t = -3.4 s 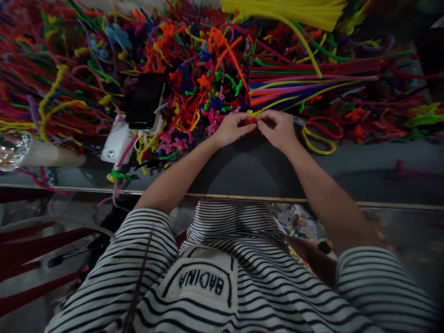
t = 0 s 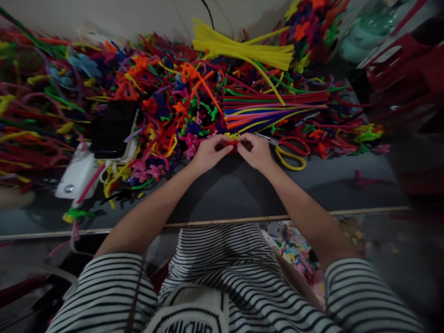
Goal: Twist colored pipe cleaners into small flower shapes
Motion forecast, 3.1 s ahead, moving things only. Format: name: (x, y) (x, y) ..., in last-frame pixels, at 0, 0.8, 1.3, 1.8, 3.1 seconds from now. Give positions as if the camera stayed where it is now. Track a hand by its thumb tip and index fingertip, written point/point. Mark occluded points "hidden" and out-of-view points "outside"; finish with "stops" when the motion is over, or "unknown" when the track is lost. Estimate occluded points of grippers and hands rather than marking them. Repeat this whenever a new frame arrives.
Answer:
right hand: (238, 146)/(236, 146) (238, 139)/(236, 134) unknown

